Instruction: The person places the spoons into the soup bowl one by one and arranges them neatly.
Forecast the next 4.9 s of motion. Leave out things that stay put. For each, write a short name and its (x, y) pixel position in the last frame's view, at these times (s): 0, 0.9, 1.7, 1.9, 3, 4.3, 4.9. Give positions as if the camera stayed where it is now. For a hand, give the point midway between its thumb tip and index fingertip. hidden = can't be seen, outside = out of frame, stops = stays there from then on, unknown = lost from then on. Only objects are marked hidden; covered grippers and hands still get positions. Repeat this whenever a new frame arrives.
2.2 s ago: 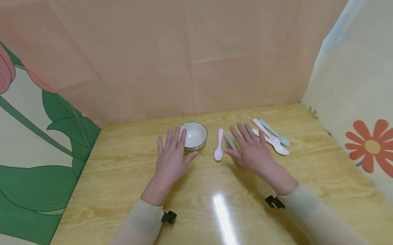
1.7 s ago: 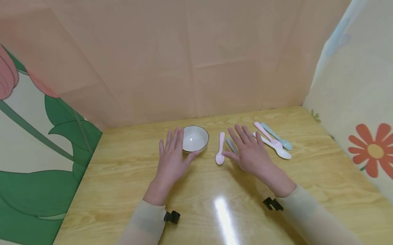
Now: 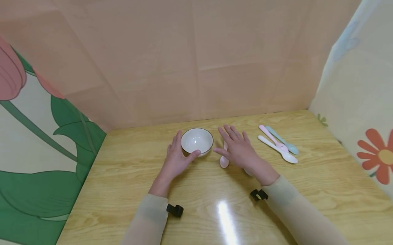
pink plastic spoon: (225, 154) (225, 154) (225, 154) (225, 154) (222, 152) (229, 143) (231, 134)
right hand: (224, 139) (234, 136) (234, 139) (234, 141) (227, 141) (231, 129) (236, 117)

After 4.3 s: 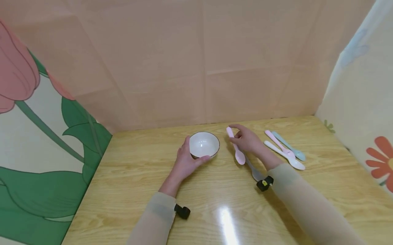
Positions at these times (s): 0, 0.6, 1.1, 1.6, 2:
pink plastic spoon: (236, 147) (238, 138) (234, 133) (225, 130) (219, 129)
right hand: (237, 133) (243, 121) (242, 116) (233, 113) (227, 112)

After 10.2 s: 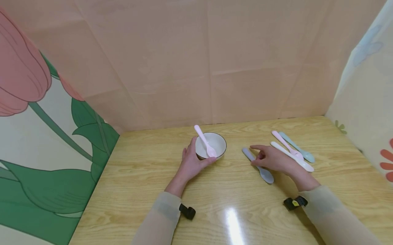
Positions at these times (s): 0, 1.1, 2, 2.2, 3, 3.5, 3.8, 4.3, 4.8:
blue-gray plastic spoon: (258, 166) (249, 152) (228, 133) (224, 131) (214, 134) (210, 137) (209, 139) stops
right hand: (258, 155) (250, 140) (232, 121) (229, 119) (219, 123) (215, 126) (214, 127) stops

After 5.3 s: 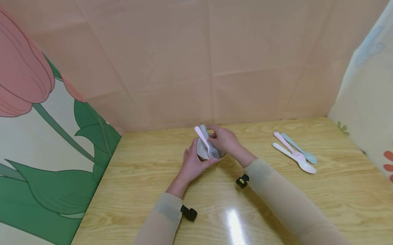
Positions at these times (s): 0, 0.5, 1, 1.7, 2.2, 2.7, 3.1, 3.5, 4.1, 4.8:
right hand: (214, 133) (218, 132) (226, 130) (240, 132) (253, 134) (267, 135) (279, 136) (292, 136) (303, 137) (305, 139)

